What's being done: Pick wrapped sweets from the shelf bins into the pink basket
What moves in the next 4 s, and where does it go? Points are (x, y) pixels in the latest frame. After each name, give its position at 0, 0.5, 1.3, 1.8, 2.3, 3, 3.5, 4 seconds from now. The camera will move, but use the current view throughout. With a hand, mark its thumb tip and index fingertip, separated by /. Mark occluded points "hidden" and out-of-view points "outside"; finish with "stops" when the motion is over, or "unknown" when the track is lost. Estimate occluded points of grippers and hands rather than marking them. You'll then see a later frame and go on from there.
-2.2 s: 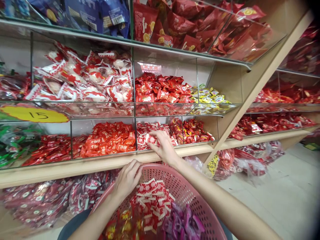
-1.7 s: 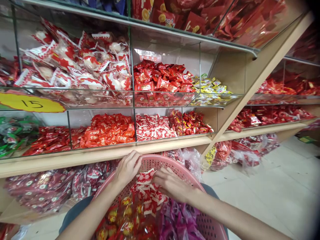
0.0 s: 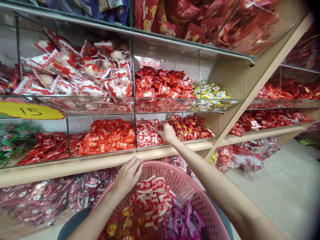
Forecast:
pink plastic basket: (159, 205) (160, 209) (159, 213) (158, 209) (159, 204) (160, 205) (157, 207) (156, 210)
red and white wrapped sweet: (159, 129) (167, 154) (166, 201) hidden hidden hidden hidden hidden
red and white wrapped sweet: hidden hidden hidden hidden hidden (160, 133) (150, 172) (147, 168)
right hand: (158, 131)/(158, 127) (170, 155)/(168, 155) (165, 206)/(167, 205) (165, 192)/(169, 199) (167, 127)/(162, 124) (162, 133)/(163, 133) (153, 167)/(150, 168) (150, 165)/(150, 165)

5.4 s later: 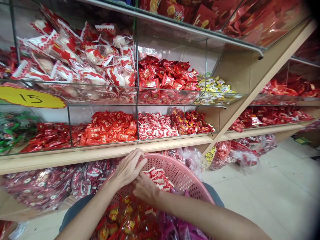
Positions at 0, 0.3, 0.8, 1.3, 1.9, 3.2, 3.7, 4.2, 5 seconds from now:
right hand: (134, 193)/(135, 191) (133, 196)/(132, 193) (138, 185)/(137, 184) (140, 198)/(143, 197) (140, 202)/(143, 201) (142, 216)/(138, 202) (142, 212)/(139, 195) (136, 204)/(135, 186) (148, 186)/(147, 189)

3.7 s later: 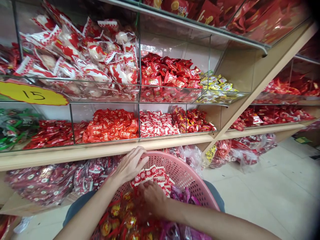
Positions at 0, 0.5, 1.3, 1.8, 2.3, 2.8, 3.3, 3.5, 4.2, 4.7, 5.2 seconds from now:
pink plastic basket: (158, 199) (157, 200) (159, 193) (158, 188) (160, 192) (156, 199) (157, 199) (157, 196) (159, 191) (160, 191) (161, 194)
red and white wrapped sweet: hidden hidden hidden (153, 123) (158, 136) (147, 178) hidden hidden hidden hidden hidden
right hand: (143, 208)/(140, 191) (137, 200)/(137, 183) (149, 183)/(148, 186) (153, 125)/(153, 125) (161, 134)/(161, 136) (150, 183)/(148, 185) (147, 187)/(142, 185) (145, 187)/(141, 184) (147, 127)/(151, 126) (154, 125)/(150, 120) (153, 120)/(152, 121)

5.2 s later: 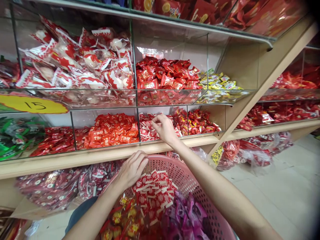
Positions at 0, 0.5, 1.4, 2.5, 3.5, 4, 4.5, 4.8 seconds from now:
pink plastic basket: (163, 201) (159, 204) (160, 200) (160, 198) (158, 204) (158, 200) (161, 194) (160, 191)
red and white wrapped sweet: (153, 125) (150, 180) hidden hidden hidden hidden hidden hidden
red and white wrapped sweet: hidden hidden hidden (158, 130) (152, 180) hidden hidden hidden
right hand: (153, 123)/(152, 125) (153, 183)/(152, 185) (150, 191)/(150, 194) (158, 131)/(157, 134) (158, 189)/(156, 189) (153, 164)/(157, 166) (165, 136)/(159, 129) (166, 135)/(160, 131)

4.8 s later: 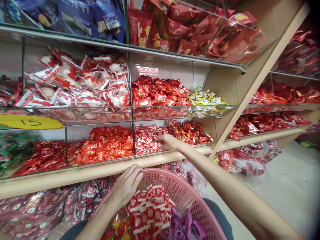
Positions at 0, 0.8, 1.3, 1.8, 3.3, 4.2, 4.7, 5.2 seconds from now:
pink plastic basket: (156, 209) (160, 220) (158, 222) (155, 220) (157, 207) (152, 218) (152, 220) (155, 221)
red and white wrapped sweet: (157, 141) (161, 187) (147, 205) hidden hidden hidden hidden hidden
red and white wrapped sweet: hidden hidden hidden hidden (152, 142) (150, 181) (148, 190) hidden
right hand: (162, 148)/(155, 143) (158, 195)/(159, 187) (150, 213)/(145, 210) (144, 220)/(139, 214) (151, 147)/(152, 145) (148, 188)/(150, 177) (152, 198)/(146, 185) (142, 205)/(137, 193)

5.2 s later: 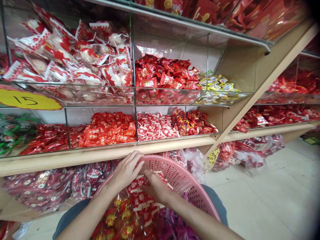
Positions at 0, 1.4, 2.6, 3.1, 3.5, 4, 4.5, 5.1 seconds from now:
pink plastic basket: (155, 201) (151, 193) (153, 192) (152, 193) (152, 195) (152, 195) (155, 192) (156, 189)
red and white wrapped sweet: hidden hidden (162, 142) (155, 154) (150, 161) hidden hidden hidden
right hand: (143, 187)/(139, 176) (150, 162)/(154, 161) (165, 144)/(166, 145) (157, 161)/(157, 162) (153, 170)/(152, 170) (151, 192)/(151, 189) (153, 200)/(153, 198) (157, 122)/(155, 118)

